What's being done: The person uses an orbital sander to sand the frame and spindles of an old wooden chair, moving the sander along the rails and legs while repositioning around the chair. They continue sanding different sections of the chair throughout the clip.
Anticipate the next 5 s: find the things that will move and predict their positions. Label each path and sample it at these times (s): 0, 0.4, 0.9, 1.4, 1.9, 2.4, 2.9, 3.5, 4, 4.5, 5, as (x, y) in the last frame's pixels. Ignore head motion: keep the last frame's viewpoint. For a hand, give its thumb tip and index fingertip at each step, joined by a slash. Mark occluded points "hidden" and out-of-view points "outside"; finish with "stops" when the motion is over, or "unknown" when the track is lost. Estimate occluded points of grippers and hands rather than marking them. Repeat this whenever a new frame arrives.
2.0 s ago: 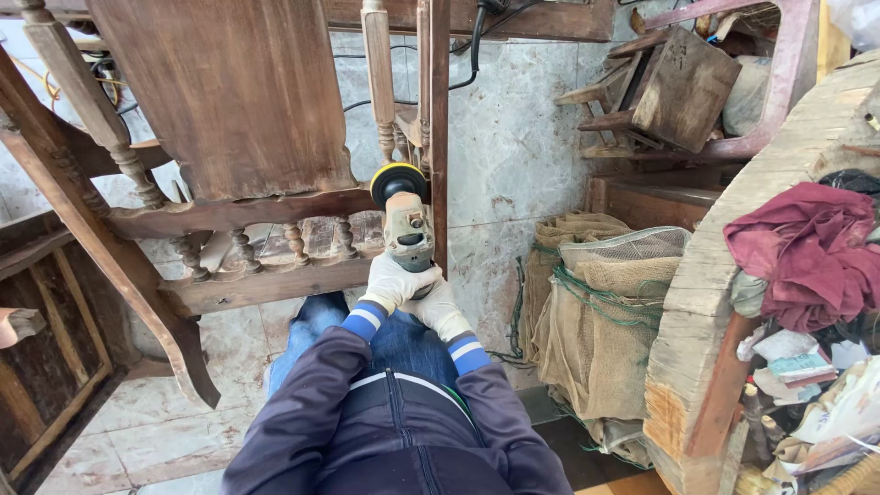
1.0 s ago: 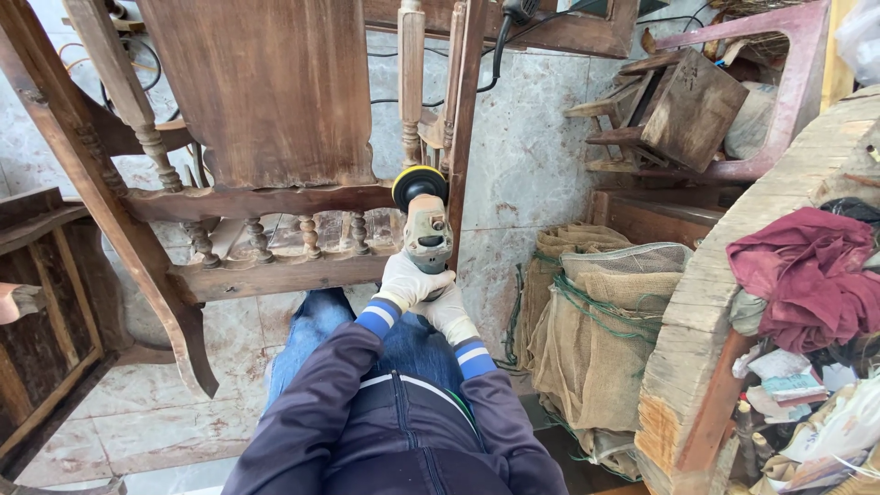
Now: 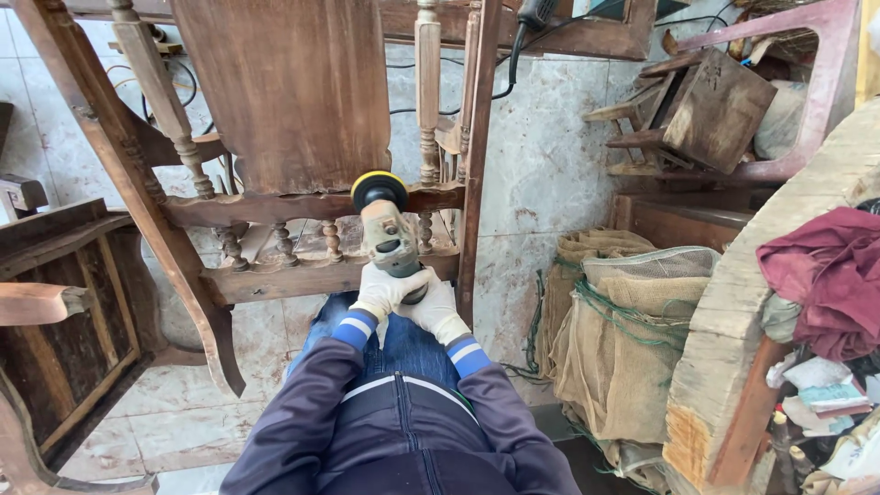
orbital sander with yellow and black pad: (386, 232) (431, 224) (431, 223) (446, 240) (408, 292) (312, 334) (306, 335) (330, 331) (327, 306) (370, 246) (389, 239)
left hand: (429, 273)/(414, 261) (456, 270)/(441, 252) (458, 273)/(439, 251) (464, 290)/(439, 256) (417, 349)/(404, 315) (342, 379)/(338, 360) (341, 376)/(333, 353) (357, 378)/(348, 357) (357, 351)/(349, 325) (401, 298)/(388, 273) (419, 286)/(408, 264)
right hand: (392, 307)/(413, 275) (411, 299)/(426, 273) (411, 299)/(424, 271) (424, 306)/(437, 278) (386, 364)/(406, 340) (315, 402)/(341, 372) (321, 398)/(344, 365) (331, 391)/(355, 361) (324, 373)/(362, 345) (359, 323)/(387, 297) (377, 311)/(403, 285)

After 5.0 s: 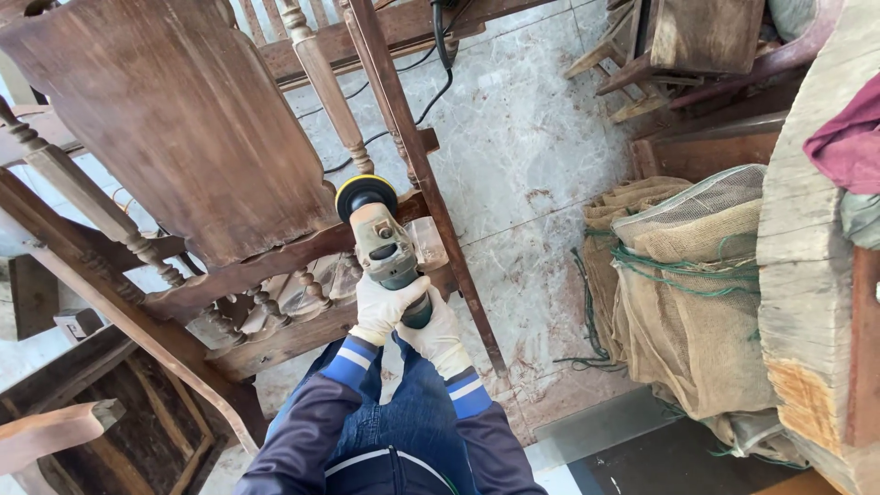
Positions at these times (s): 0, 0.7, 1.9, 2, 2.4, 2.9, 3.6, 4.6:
orbital sander with yellow and black pad: (381, 242) (373, 255) (407, 259) (409, 258) (379, 264) (409, 253) (401, 256) (368, 365)
left hand: (423, 281)/(407, 262) (424, 289)/(405, 272) (455, 291)/(439, 277) (456, 291)/(441, 276) (432, 296)/(410, 282) (450, 289)/(434, 269) (445, 295)/(426, 277) (410, 397)/(394, 375)
right hand: (394, 322)/(415, 286) (407, 329)/(423, 288) (424, 326)/(439, 294) (425, 326)/(442, 294) (409, 331)/(423, 297) (414, 326)/(434, 295) (415, 329)/(433, 298) (399, 432)/(413, 395)

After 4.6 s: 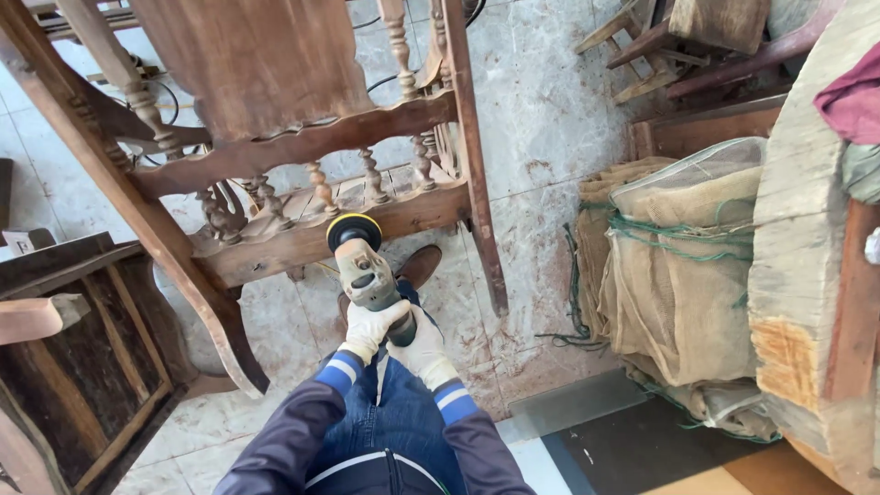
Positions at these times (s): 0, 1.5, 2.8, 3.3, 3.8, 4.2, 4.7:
orbital sander with yellow and black pad: (364, 271) (365, 274) (375, 267) (388, 259) (406, 254) (418, 255) (434, 254)
left hand: (404, 305)/(388, 287) (400, 307)/(387, 290) (415, 296)/(401, 280) (426, 287)/(411, 271) (440, 289)/(428, 273) (447, 291)/(436, 273) (460, 291)/(448, 274)
right hand: (389, 339)/(406, 306) (386, 340)/(403, 308) (400, 334)/(413, 303) (404, 325)/(421, 294) (407, 322)/(428, 292) (410, 321)/(433, 292) (421, 328)/(444, 297)

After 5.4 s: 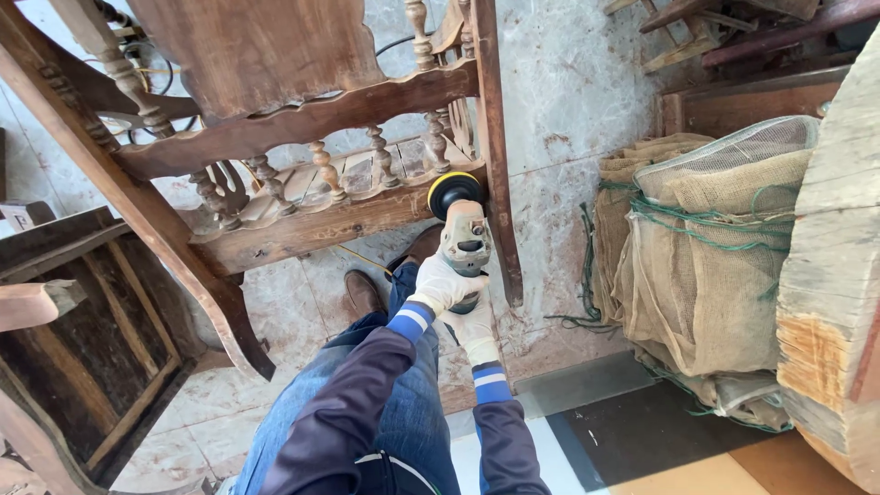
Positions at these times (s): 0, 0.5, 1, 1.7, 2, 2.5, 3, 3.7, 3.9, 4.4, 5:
orbital sander with yellow and black pad: (465, 234) (432, 239) (413, 241) (415, 237) (378, 246) (392, 246) (369, 254) (333, 261) (359, 247) (428, 241) (486, 230)
left hand: (487, 278)/(474, 253) (465, 283)/(452, 263) (450, 280)/(436, 263) (449, 279)/(437, 264) (417, 283)/(404, 261) (421, 285)/(408, 265) (395, 294)/(385, 275) (369, 299)/(357, 274) (382, 285)/(365, 266) (462, 277)/(439, 263) (510, 273)/(478, 250)
right hand: (462, 294)/(468, 273) (444, 294)/(442, 278) (422, 310)/(441, 278) (415, 308)/(438, 277) (399, 316)/(416, 284) (402, 315)/(420, 286) (382, 324)/(399, 295) (362, 330)/(377, 294) (369, 320)/(385, 284) (440, 307)/(456, 274) (502, 278)/(489, 267)

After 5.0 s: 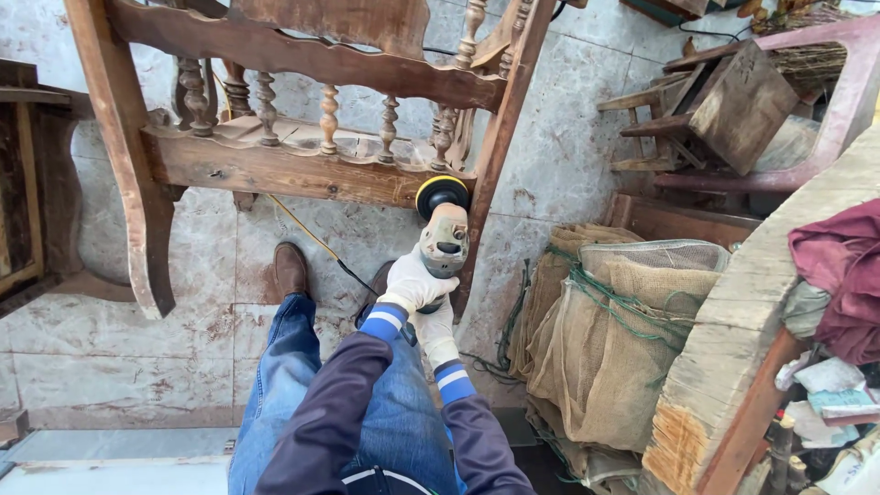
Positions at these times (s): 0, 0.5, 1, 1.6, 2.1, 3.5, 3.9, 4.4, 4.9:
orbital sander with yellow and black pad: (444, 237) (446, 233) (377, 229) (347, 222) (371, 232) (353, 215) (409, 234) (410, 228) (406, 235)
left hand: (458, 279)/(433, 250) (461, 277)/(436, 246) (403, 273)/(389, 257) (361, 274)/(339, 243) (369, 285)/(347, 259) (377, 268)/(362, 250) (407, 291)/(384, 259) (414, 280)/(393, 250) (418, 281)/(398, 255)
right hand: (442, 288)/(433, 275) (423, 294)/(431, 274) (366, 303)/(389, 272) (344, 285)/(352, 268) (367, 287)/(363, 272) (342, 287)/(363, 265) (403, 285)/(392, 272) (401, 283)/(396, 269) (384, 300)/(397, 278)

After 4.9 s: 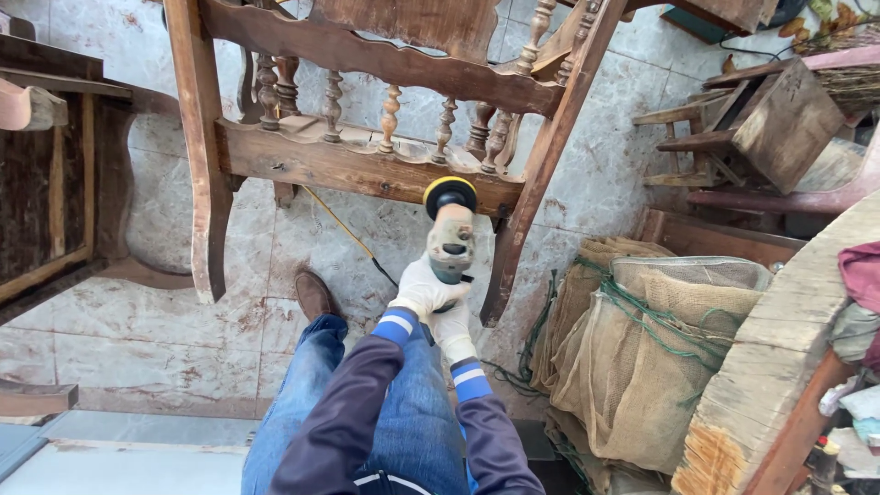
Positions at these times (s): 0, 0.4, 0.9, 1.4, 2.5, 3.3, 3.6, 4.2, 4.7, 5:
orbital sander with yellow and black pad: (451, 238) (399, 219) (416, 233) (405, 213) (431, 229) (471, 238) (482, 233) (475, 233) (467, 234) (465, 235)
left hand: (468, 284)/(447, 257) (439, 267)/(425, 253) (439, 279)/(417, 250) (431, 263)/(415, 242) (457, 277)/(442, 256) (490, 286)/(469, 255) (498, 282)/(475, 252) (496, 281)/(475, 253) (492, 281)/(473, 259) (490, 282)/(472, 261)
right hand: (422, 301)/(436, 280) (401, 294)/(426, 270) (406, 294)/(419, 274) (389, 288)/(409, 263) (411, 302)/(432, 280) (445, 300)/(452, 282) (443, 301)/(455, 281) (458, 290)/(458, 274) (454, 291)/(456, 274) (466, 284)/(456, 271)

